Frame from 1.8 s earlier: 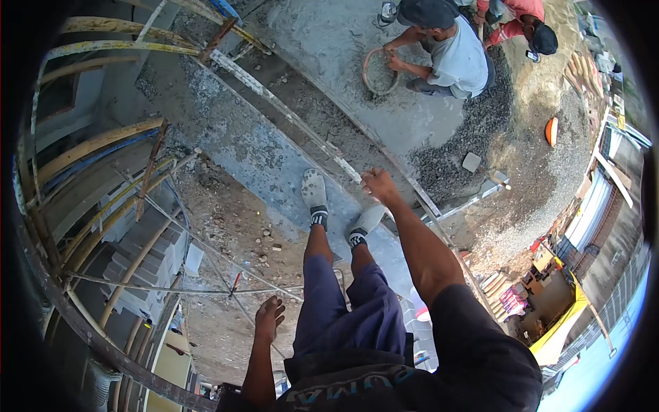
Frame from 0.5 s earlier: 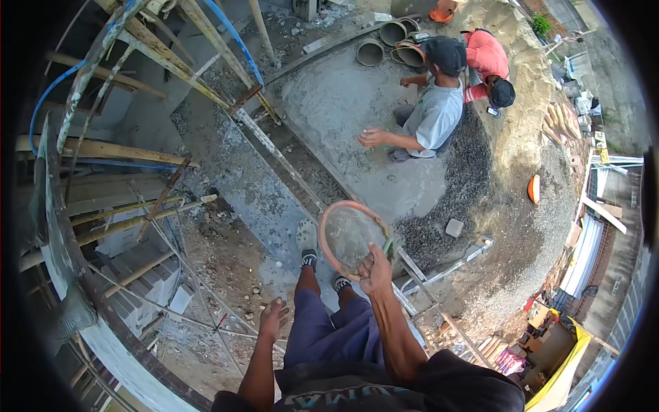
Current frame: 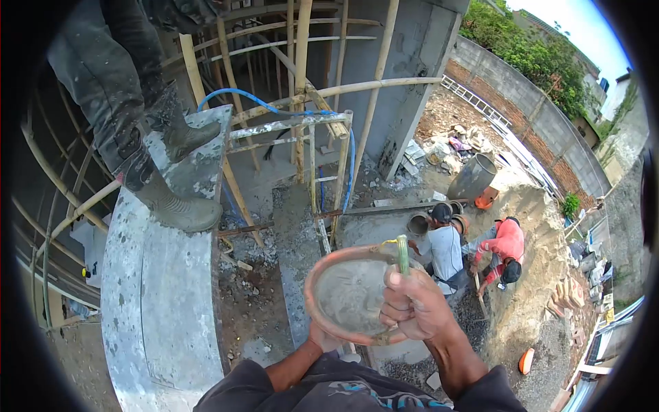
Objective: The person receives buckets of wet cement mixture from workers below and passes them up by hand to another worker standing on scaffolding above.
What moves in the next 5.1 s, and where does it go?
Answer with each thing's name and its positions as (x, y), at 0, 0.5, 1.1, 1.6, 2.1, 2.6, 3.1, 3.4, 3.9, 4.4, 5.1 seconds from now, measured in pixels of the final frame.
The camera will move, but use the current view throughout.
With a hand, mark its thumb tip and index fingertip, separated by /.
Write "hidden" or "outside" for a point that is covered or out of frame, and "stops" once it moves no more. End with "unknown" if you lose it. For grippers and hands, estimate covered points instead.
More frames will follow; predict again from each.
orange cement bucket: (366, 296) (332, 132) hidden hidden hidden hidden hidden hidden hidden hidden hidden
grey cement-coated bucket: hidden hidden hidden (413, 281) (413, 281) (397, 281) (389, 299) (384, 309) (385, 312) (370, 252) hidden
left hand: (328, 298)/(351, 294) (255, 204)/(310, 184) (293, 291)/(286, 295) (294, 317)/(288, 321) (293, 324)/(286, 328) (277, 331)/(268, 336) (278, 332)/(270, 337) (292, 327)/(285, 331) (334, 325)/(341, 338) (319, 283)/(360, 280) (283, 73)/(326, 74)
right hand: (394, 274)/(403, 289) outside (475, 279)/(471, 279) (395, 387)/(393, 390) (398, 315)/(395, 318) (393, 289)/(392, 295) (394, 313)/(391, 315) (385, 324)/(382, 327) (398, 317)/(403, 327) (434, 206)/(462, 236) (465, 25)/(455, 19)

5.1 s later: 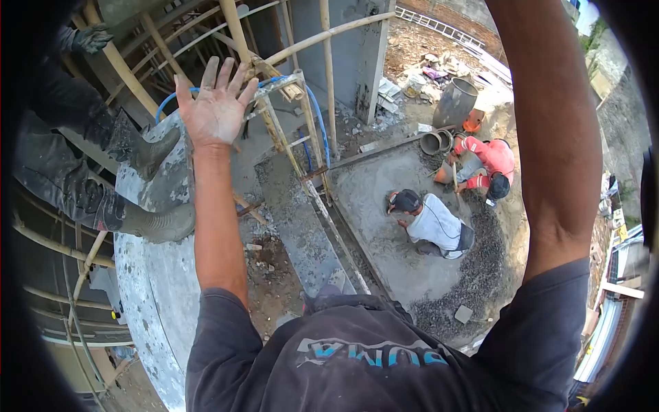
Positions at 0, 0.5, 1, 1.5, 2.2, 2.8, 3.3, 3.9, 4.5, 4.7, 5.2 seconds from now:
worn orange cement bucket: hidden (409, 227) (409, 227) (400, 229) (394, 261) (394, 281) (323, 249) (186, 76) hidden hidden hidden
left hand: (177, 79)/(221, 58) (298, 316)/(294, 324) (310, 272)/(306, 278) (286, 310)/(280, 317) (291, 303)/(287, 308) (350, 290)/(356, 301) (283, 260)/(323, 245) (161, 174)/(205, 121) (287, 250)/(286, 256) (290, 317)/(286, 323) (315, 277)/(310, 280)
right hand: outside (427, 305)/(425, 308) (398, 280)/(396, 284) (400, 242)/(402, 247) (406, 271)/(404, 275) (401, 293)/(408, 298) (316, 277)/(379, 298) unknown

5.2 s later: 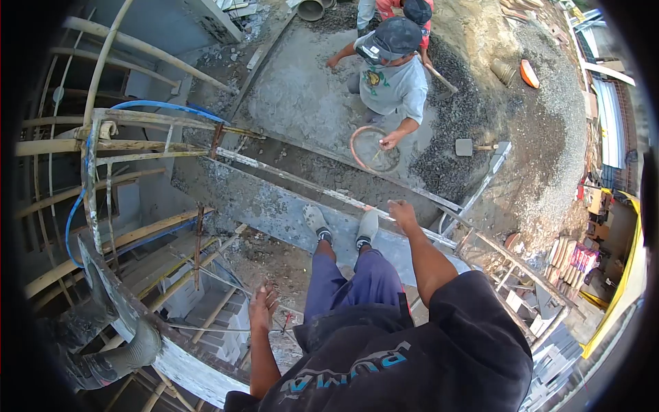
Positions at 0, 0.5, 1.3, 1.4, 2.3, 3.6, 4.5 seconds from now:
orange cement bucket with yellow handle: (375, 149) (342, 159) (253, 274) (282, 271) hidden hidden hidden
left hand: (262, 288)/(265, 284) (295, 315)/(296, 318) (300, 275)/(307, 274) (298, 267)/(311, 266) (147, 402)/(118, 371) (225, 281)/(235, 277) (248, 294)/(245, 286)
right hand: (388, 202)/(390, 204) (357, 167)/(360, 167) (306, 256)/(312, 257) (291, 287)/(301, 286) unknown

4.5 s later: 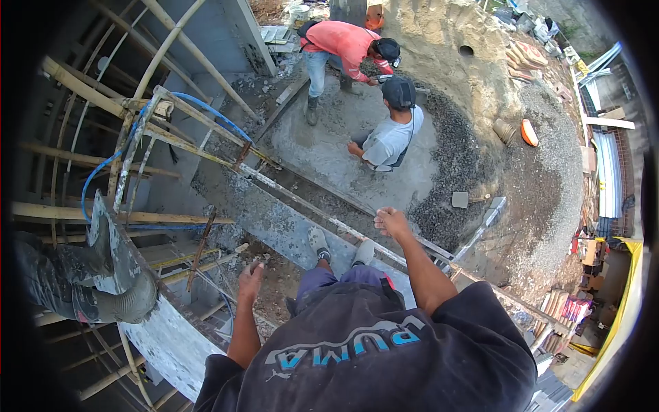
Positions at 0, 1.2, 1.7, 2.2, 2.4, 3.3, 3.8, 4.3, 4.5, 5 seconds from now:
left hand: (259, 267)/(256, 264) (225, 328)/(213, 318) (221, 325)/(212, 318) stops
right hand: (380, 213)/(379, 214) (398, 246)/(398, 246) (398, 254)/(398, 255) (396, 253)/(397, 252) stops

